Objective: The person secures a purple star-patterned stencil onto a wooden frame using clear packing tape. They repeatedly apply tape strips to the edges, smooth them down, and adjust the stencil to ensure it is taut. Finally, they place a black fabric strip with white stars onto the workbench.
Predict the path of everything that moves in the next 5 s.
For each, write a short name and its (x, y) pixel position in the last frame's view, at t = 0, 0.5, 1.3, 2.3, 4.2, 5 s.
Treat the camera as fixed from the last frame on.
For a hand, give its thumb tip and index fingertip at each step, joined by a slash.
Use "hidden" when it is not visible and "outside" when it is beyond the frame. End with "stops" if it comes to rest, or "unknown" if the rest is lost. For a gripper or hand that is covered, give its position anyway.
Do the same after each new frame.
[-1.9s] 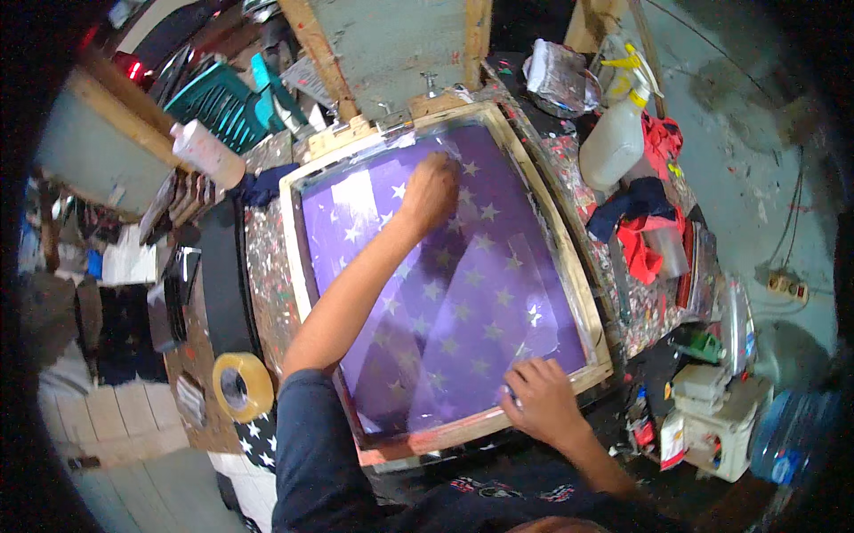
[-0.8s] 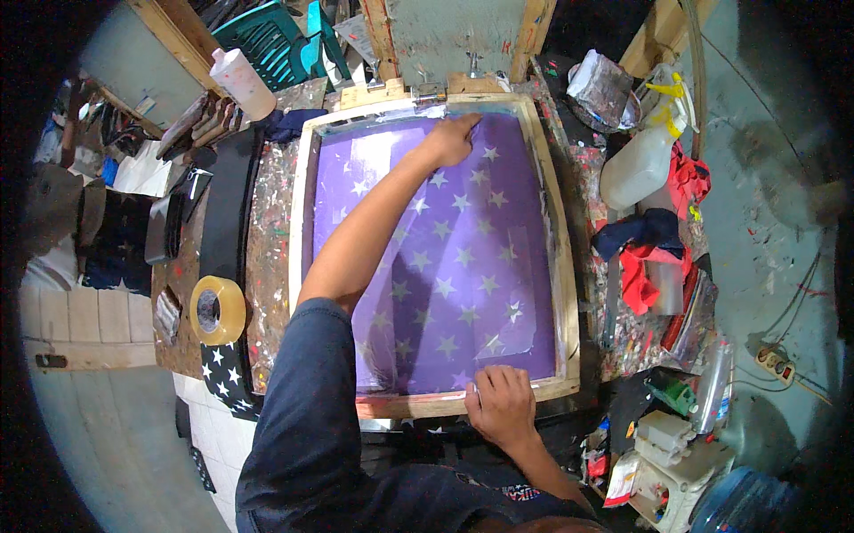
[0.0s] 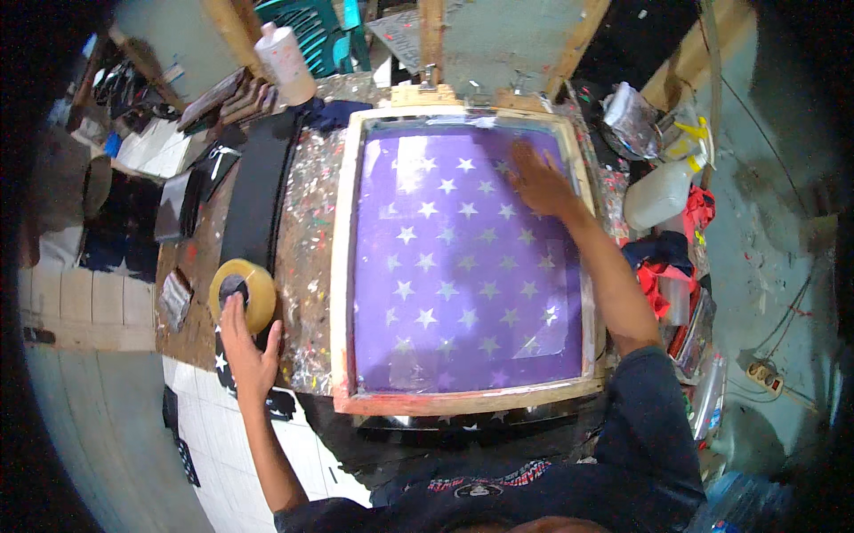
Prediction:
roll of clear packing tape: (242, 296) (244, 292) (247, 294) (307, 466) (236, 295) (239, 298)
left hand: (272, 323)/(237, 295) (278, 316)/(256, 298) (270, 322)/(256, 303) (303, 442)/(295, 429) (284, 284)/(244, 254) (504, 324)/(525, 307)
right hand: (515, 180)/(518, 150) (345, 245)/(327, 215) (266, 274)/(262, 266) (431, 146)/(434, 139) unknown

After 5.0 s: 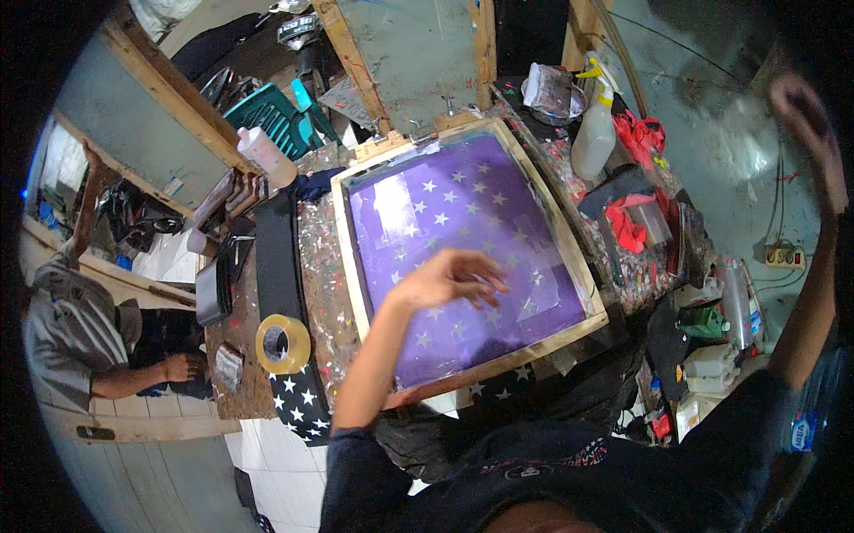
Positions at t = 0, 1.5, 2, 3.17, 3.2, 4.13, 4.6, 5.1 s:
left hand: (487, 292)/(502, 275) (461, 136)/(465, 118) (466, 138)/(470, 123) (474, 130)/(473, 126) (474, 131)/(473, 126) (482, 168)/(477, 153) (474, 162)/(470, 149) (481, 168)/(474, 157)
right hand: (773, 96)/(767, 81) (553, 340)/(579, 327) (554, 336)/(580, 317) (554, 339)/(590, 305) (555, 339)/(590, 305) (533, 332)/(541, 327) (527, 336)/(533, 334) (530, 330)/(540, 334)

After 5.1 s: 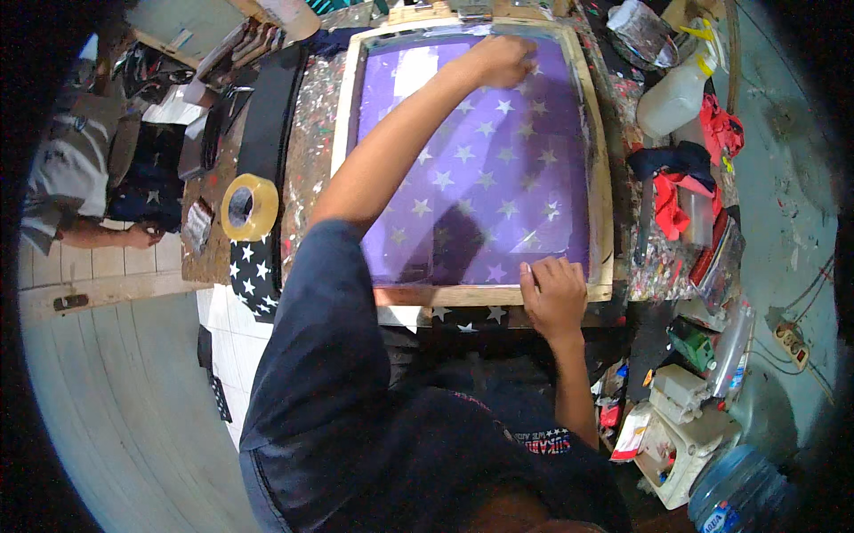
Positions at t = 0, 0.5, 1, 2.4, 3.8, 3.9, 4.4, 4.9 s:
roll of clear packing tape: (248, 208) (248, 208) (248, 208) (248, 208) (248, 208) (248, 208) (253, 205) (337, 296)
left hand: (533, 69)/(529, 56) (285, 231)/(255, 210) (419, 325)/(413, 267) (412, 312)/(422, 288) (453, 309)/(431, 243) (448, 302)/(428, 240) (287, 211)/(267, 206) (389, 333)/(358, 324)
right hand: (524, 268)/(533, 276) (470, 206)/(478, 197) (418, 311)/(431, 276) (419, 316)/(433, 260) (432, 183)/(431, 162) (389, 184)/(390, 169) (275, 184)/(259, 165) (360, 293)/(355, 260)

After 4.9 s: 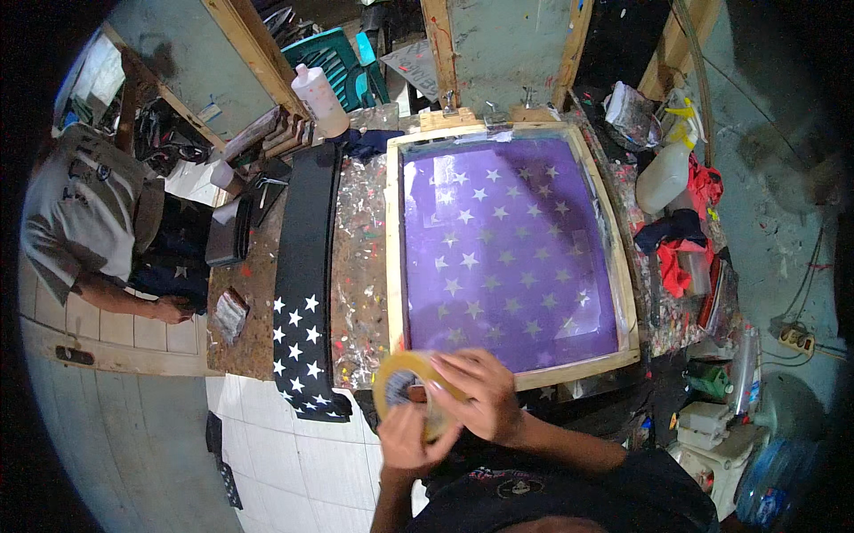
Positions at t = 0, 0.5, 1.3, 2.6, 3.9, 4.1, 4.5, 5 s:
roll of clear packing tape: (416, 393) (484, 445) (482, 462) (450, 440) (298, 340) (288, 319) (295, 326) (295, 326)
left hand: (458, 422)/(429, 417) (509, 477)/(485, 463) (515, 478)/(493, 470) (478, 459)/(460, 434) (320, 347)/(301, 330) (306, 314)/(291, 310) (501, 440)/(494, 307) (479, 411)/(512, 377)
right hand: (436, 389)/(433, 360) (507, 460)/(512, 431) (488, 453)/(494, 429) (554, 421)/(565, 410) (693, 361)/(690, 342) (688, 388)/(680, 361) (592, 400)/(570, 399) (632, 334)/(635, 326)

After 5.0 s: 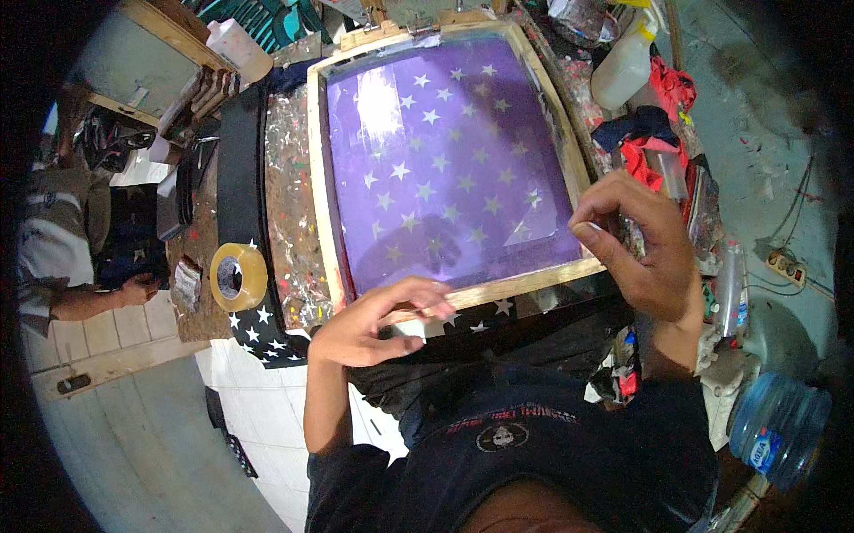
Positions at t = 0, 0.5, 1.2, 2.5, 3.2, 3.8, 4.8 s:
left hand: (420, 335)/(449, 293) (395, 297)/(394, 301) (402, 296)/(386, 292) (393, 305)/(364, 280) (451, 321)/(440, 298) (450, 316)/(443, 275) (446, 315)/(430, 302)
right hand: (582, 233)/(586, 223) (554, 257)/(553, 256) (555, 263)/(560, 263) (556, 264)/(570, 244) (521, 308)/(520, 278) (493, 305)/(486, 267) (516, 301)/(522, 279)

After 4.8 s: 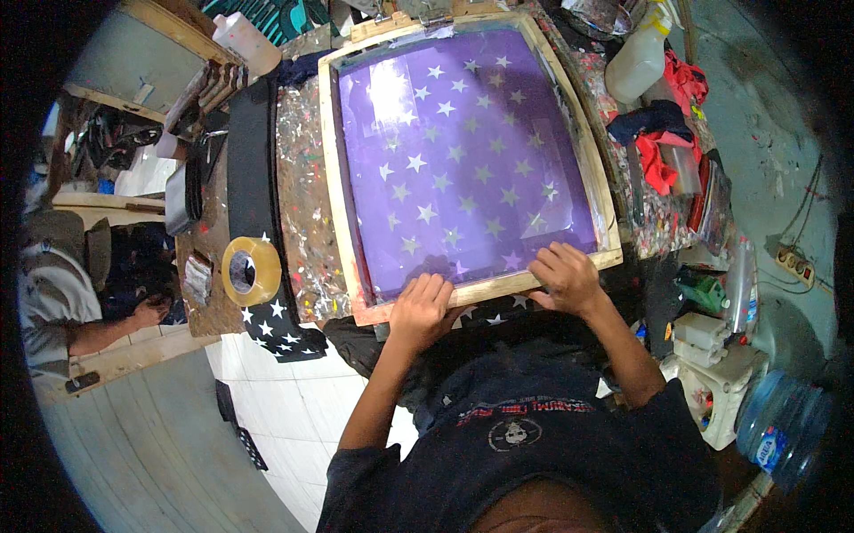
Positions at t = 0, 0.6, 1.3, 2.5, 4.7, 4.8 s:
roll of clear packing tape: (251, 270) (251, 270) (251, 270) (410, 308) (213, 430) (214, 430)
left hand: (462, 307)/(446, 295) (468, 294)/(440, 291) (303, 281)/(265, 276) (461, 335)/(429, 327) outside/(251, 522) outside/(245, 518)
right hand: (532, 294)/(538, 272) (522, 282)/(538, 264) (335, 244)/(322, 215) (433, 285)/(441, 273) (791, 273)/(794, 275) (789, 270)/(791, 271)

